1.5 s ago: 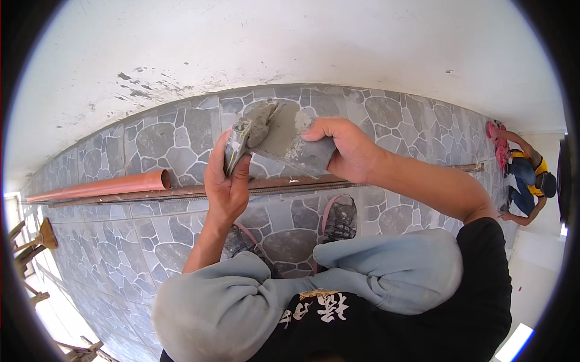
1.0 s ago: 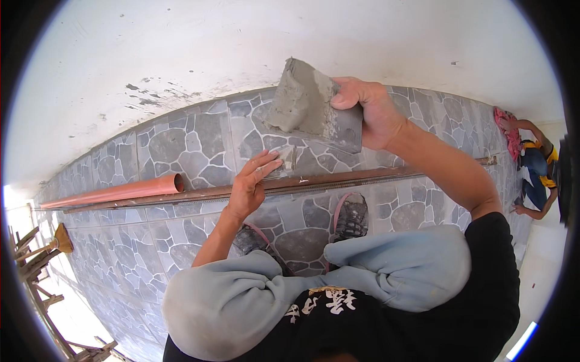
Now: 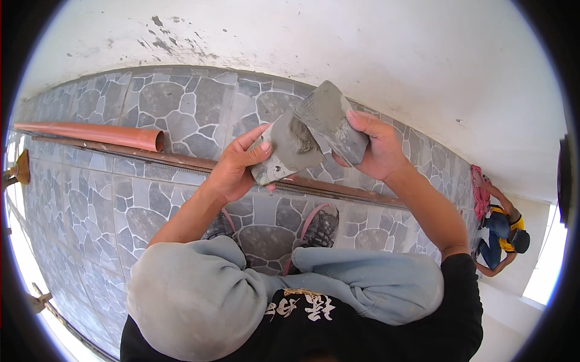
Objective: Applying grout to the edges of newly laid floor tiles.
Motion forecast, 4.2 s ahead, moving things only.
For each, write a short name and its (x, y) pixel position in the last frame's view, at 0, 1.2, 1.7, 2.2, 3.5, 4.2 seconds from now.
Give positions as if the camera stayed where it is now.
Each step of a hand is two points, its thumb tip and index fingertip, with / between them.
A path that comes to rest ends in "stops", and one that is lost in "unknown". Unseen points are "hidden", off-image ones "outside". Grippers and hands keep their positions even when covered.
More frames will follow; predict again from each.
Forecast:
grout-covered metal scraper: (286, 149) (272, 142) (198, 136) (197, 138) (195, 133) (190, 133)
dark gray rectangular grout spreader: (333, 122) (330, 123) (354, 116) (345, 110) (371, 121) (311, 102)
left hand: (270, 142)/(285, 127) (265, 153)/(262, 128) (194, 143)/(188, 131) (194, 144)/(186, 133) (192, 138)/(186, 127) (188, 138)/(180, 125)
right hand: (357, 110)/(331, 110) (342, 121)/(327, 117) (361, 127)/(352, 108) (355, 119)/(343, 105) (376, 127)/(371, 113) (319, 111)/(319, 105)

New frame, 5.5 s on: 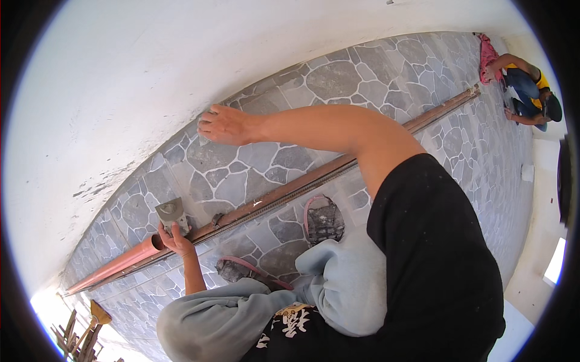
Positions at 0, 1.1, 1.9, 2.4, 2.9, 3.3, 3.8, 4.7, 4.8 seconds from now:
grout-covered metal scraper: (173, 216) (176, 216) (182, 214) (226, 203) (191, 208) (195, 208) (213, 209) (220, 215) (214, 226)
dark gray rectangular grout spreader: (205, 129) (227, 119) (300, 86) (285, 151) (327, 61) (289, 71) (202, 170) (346, 212) (334, 213)
left hand: (172, 224)/(163, 217) (176, 225)/(167, 217) (177, 221)/(177, 211) (209, 212)/(214, 188) (185, 216)/(180, 205) (188, 217)/(184, 204) (200, 215)/(210, 202) (209, 224)/(211, 205) (206, 236)/(205, 217)
right hand: (214, 133)/(209, 130) (238, 118)/(227, 116) (314, 95)/(294, 82) (312, 146)/(276, 148) (338, 67)/(338, 57) (296, 78)/(303, 70) (218, 179)/(192, 165) (351, 229)/(355, 212) (340, 229)/(343, 212)

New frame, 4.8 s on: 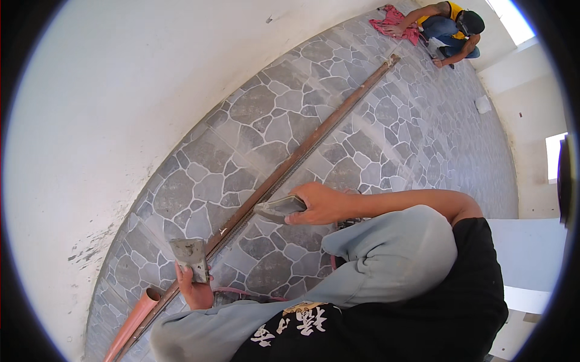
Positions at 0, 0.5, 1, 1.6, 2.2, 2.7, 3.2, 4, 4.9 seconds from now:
grout-covered metal scraper: (190, 258) (175, 279) (244, 165) (273, 110) (255, 107) (252, 105) (236, 167) stops
dark gray rectangular grout spreader: (281, 209) (310, 169) (329, 140) (353, 86) (294, 66) (296, 93) (301, 53) (294, 54) (298, 52)
left hand: (185, 267)/(182, 253) (177, 292)/(163, 276) (242, 165)/(230, 154) (263, 107)/(266, 104) (245, 99)/(252, 104) (239, 98)/(247, 103) (224, 167)/(232, 162) stops
right hand: (290, 219)/(290, 206) (331, 179)/(307, 174) (343, 151)/(323, 143) (365, 97)/(354, 82) (307, 69)/(293, 62) (314, 94)/(293, 86) (304, 55)/(307, 51) (291, 65)/(291, 61) (297, 62)/(295, 55)

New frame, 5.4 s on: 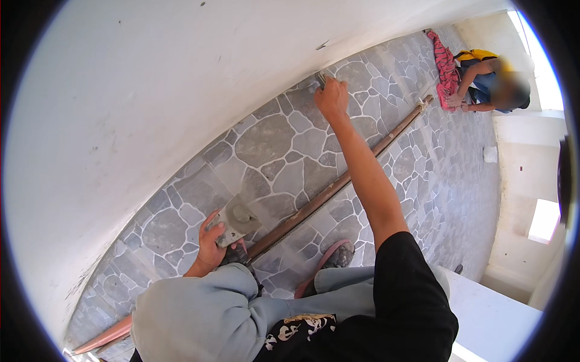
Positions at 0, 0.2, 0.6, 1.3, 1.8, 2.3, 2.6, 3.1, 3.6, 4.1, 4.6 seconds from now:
grout-covered metal scraper: (234, 222) (238, 220) (235, 218) (229, 214) (221, 187) (233, 177) (243, 183) (231, 174) (227, 174) (239, 186) (232, 208)
dark gray rectangular grout spreader: (321, 80) (327, 80) (285, 102) (288, 97) (310, 122) (305, 157) (302, 173) (318, 145) (294, 162) (313, 138) (324, 88)
left hand: (220, 225)/(230, 211) (223, 223)/(233, 211) (221, 220)/(231, 209) (217, 219)/(227, 209) (208, 190)/(218, 185) (211, 185)/(225, 174) (231, 194)/(237, 172) (219, 184)/(229, 172) (225, 187)/(222, 161) (237, 202)/(239, 183) (227, 217)/(230, 201)
right hand: (319, 91)/(321, 83) (325, 88)/(327, 77) (292, 110)/(293, 95) (289, 109)/(291, 99) (312, 124)/(312, 115) (312, 167)/(305, 148) (311, 156)/(307, 154) (325, 138)/(319, 137) (301, 152)/(297, 158) (321, 130)/(308, 125) (322, 96)/(327, 96)

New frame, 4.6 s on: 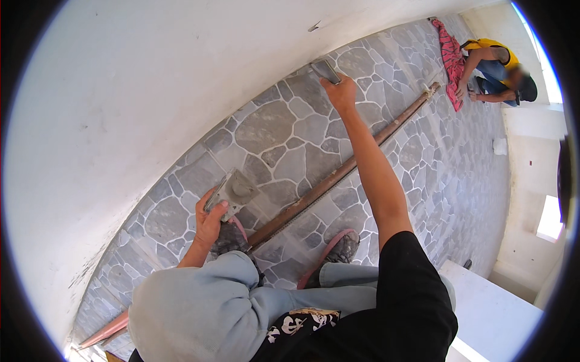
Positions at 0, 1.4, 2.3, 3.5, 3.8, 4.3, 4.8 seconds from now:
grout-covered metal scraper: (231, 195) (233, 206) (224, 205) (225, 203) (228, 203) (231, 199) (234, 157)
dark gray rectangular grout spreader: (325, 72) (309, 77) (288, 85) (265, 99) (332, 64) (267, 96) (274, 145)
left hand: (226, 203)/(230, 187) (225, 214)/(228, 199) (218, 213)/(223, 200) (217, 211)/(222, 198) (219, 210)/(225, 199) (223, 205)/(229, 193) (215, 159)/(227, 157)
right hand: (323, 80)/(329, 80) (310, 92)/(313, 72) (295, 99)/(296, 79) (276, 113)/(274, 92) (333, 74)/(333, 59) (277, 111)/(276, 90) (281, 153)/(273, 136)

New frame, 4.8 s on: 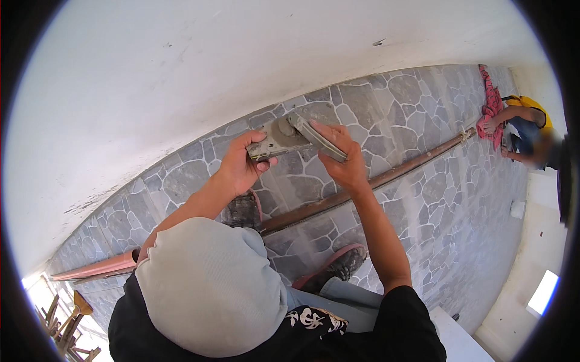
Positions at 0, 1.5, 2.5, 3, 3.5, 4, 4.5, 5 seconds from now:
grout-covered metal scraper: (276, 138) (272, 154) (284, 157) (293, 144) (281, 136) (270, 121) (276, 136) (282, 147)
dark gray rectangular grout spreader: (317, 138) (338, 136) (354, 144) (352, 130) (328, 136) (363, 138) (316, 163) (324, 170)
left hand: (259, 135)/(270, 137) (255, 151)/(266, 153) (276, 165)/(287, 146) (274, 139)/(285, 144) (266, 131)/(273, 131) (261, 126)/(265, 111) (271, 148)/(273, 121) (273, 157)/(285, 139)
right hand: (322, 148)/(319, 130) (340, 145)/(335, 128) (366, 147)/(352, 131) (356, 146)/(351, 119) (340, 153)/(332, 132) (363, 143)/(359, 130) (327, 157)/(316, 150) (330, 166)/(317, 152)

